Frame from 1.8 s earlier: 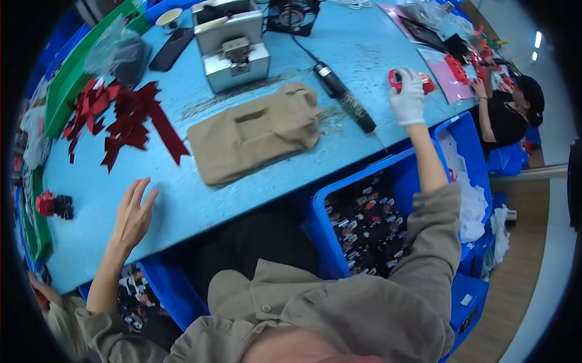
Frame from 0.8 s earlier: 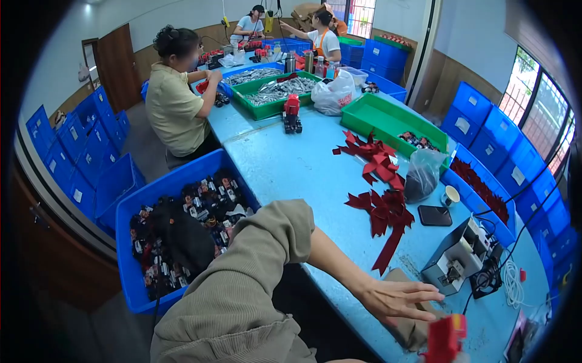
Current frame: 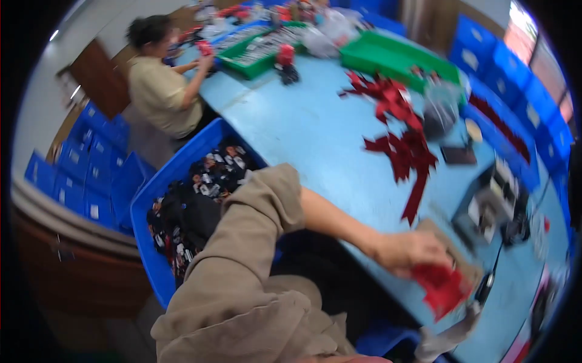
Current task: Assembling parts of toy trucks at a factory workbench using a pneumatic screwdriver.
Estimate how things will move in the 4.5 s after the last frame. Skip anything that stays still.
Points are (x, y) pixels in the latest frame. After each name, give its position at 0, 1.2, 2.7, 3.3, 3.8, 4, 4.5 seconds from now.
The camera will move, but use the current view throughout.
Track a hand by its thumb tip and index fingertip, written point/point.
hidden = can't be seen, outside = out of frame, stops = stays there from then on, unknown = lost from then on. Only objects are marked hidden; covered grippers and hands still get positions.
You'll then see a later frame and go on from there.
red truck cab shell: (441, 287) (467, 265) stops
black wheeled truck chassis: hidden hidden (522, 321) (499, 299) (462, 319) (481, 329) (507, 343)
left hand: (416, 278)/(449, 264) (417, 228)/(442, 211) (413, 325)/(415, 322) (480, 291)/(488, 272) (452, 305)/(473, 291) (454, 299)/(466, 291) (439, 303)/(442, 302)
right hand: (445, 326)/(479, 310) (397, 352)/outside (523, 336)/(528, 321) (483, 332)/(492, 318) (469, 337)/(476, 323) (484, 342)/(485, 329) outside/(495, 361)

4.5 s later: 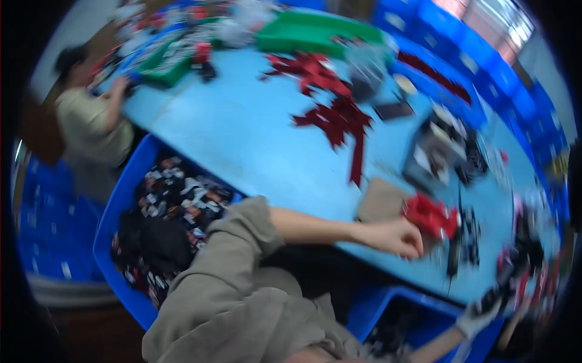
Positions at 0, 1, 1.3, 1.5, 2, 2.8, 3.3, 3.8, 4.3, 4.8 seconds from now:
black wheeled truck chassis: (502, 277) (512, 286) (499, 287) (469, 274) (440, 277) (439, 277) (427, 274) (403, 253) stops
black powered screwdriver: (454, 250) (454, 250) (454, 250) (454, 250) (454, 250) (454, 250) (454, 250) (454, 250) (454, 250) (457, 229)
left hand: (416, 257)/(418, 255) (478, 253)/(487, 244) (480, 232)/(484, 226) (472, 221)/(475, 215) (467, 224)/(470, 223) (447, 244)/(467, 243) (415, 214)/(424, 204) (381, 201)/(391, 194) (371, 199)/(378, 195) (375, 185)/(377, 183)
right hand: (494, 304)/(497, 296) (489, 313)/(490, 295) (479, 312)/(479, 295) (462, 302)/(459, 290) (442, 296)/(445, 289) (441, 295)/(445, 288) (427, 294)/(439, 283) (412, 277)/(422, 261) (462, 238)/(465, 242) (455, 240)/(469, 234)

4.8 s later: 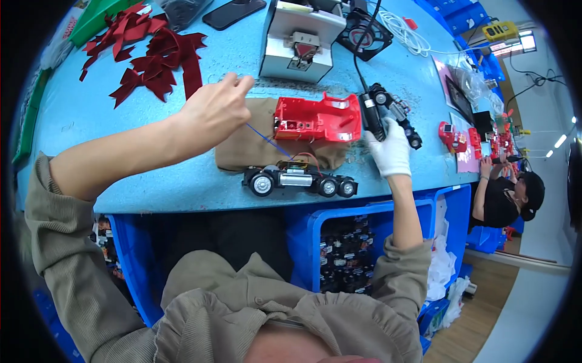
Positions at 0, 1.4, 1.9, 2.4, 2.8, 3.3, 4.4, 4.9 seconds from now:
red truck cab shell: (317, 119) (323, 121) (325, 118) (321, 107) (293, 103) (313, 119) (302, 119) (318, 122)
black powered screwdriver: (373, 120) (378, 51) (403, 132) (365, 114) (338, 106) outside (348, 56) (445, 83)
left hand: (224, 116)/(226, 112) (307, 125)/(311, 118) (305, 133)/(312, 124) (301, 136)/(306, 127) (290, 142)/(312, 110) (294, 153)/(301, 111) (291, 148)/(300, 107) (290, 147)/(295, 108)
right hand: (377, 132)/(393, 120) (438, 73)/(413, 35) (477, 172)/(440, 130) (430, 144)/(393, 104) (388, 154)/(358, 100) outside (348, 72)/(331, 66) (401, 89)/(404, 91)

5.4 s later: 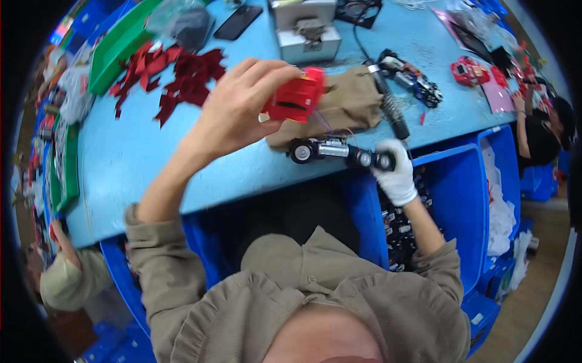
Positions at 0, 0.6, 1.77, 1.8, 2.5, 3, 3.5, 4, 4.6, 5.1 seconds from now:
red truck cab shell: (295, 96) (112, 165) (75, 169) (75, 169) (75, 169) (75, 169) (75, 169) hidden hidden hidden
black wheeled truck chassis: (341, 152) (150, 174) (90, 171) (90, 171) (90, 171) (90, 171) (90, 171) hidden hidden hidden
black wheeled truck chassis: (410, 78) (410, 78) (444, 97) (442, 105) (344, 143) stops
black powered screwdriver: (387, 100) (387, 100) (387, 100) (387, 100) (387, 100) (387, 100) (387, 100) (374, 76) (464, 29) outside
red truck cab shell: (469, 72) (469, 72) (469, 72) (469, 72) (469, 72) (476, 71) (366, 59) (353, 86) stops
left hand: (278, 116)/(291, 71) (131, 183)/(133, 164) (434, 130)/(419, 118) (426, 138)/(413, 127) (274, 80)/(274, 79) (269, 94)/(267, 94) (301, 75)/(299, 74) (327, 97)/(326, 93) stops
right hand: (371, 160)/(376, 144) (365, 113)/(367, 98) (482, 117)/(489, 112) (487, 124)/(497, 119) (432, 114)/(418, 115) (462, 78)/(458, 73) (395, 73)/(398, 31) (386, 98)/(390, 77) (485, 14)/outside outside

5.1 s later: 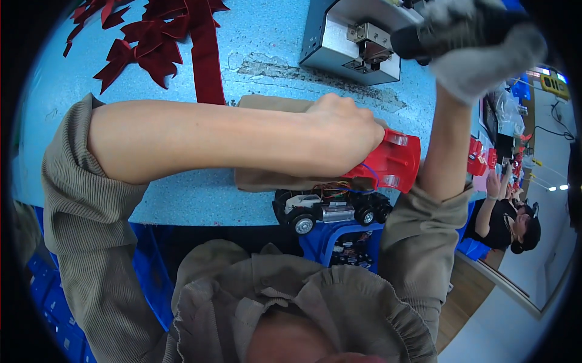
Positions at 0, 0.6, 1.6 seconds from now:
black powered screwdriver: (459, 33) (510, 102) (465, 218)
right hand: (536, 74)/(480, 4) (558, 172)/(536, 105) (496, 293)/(490, 223)

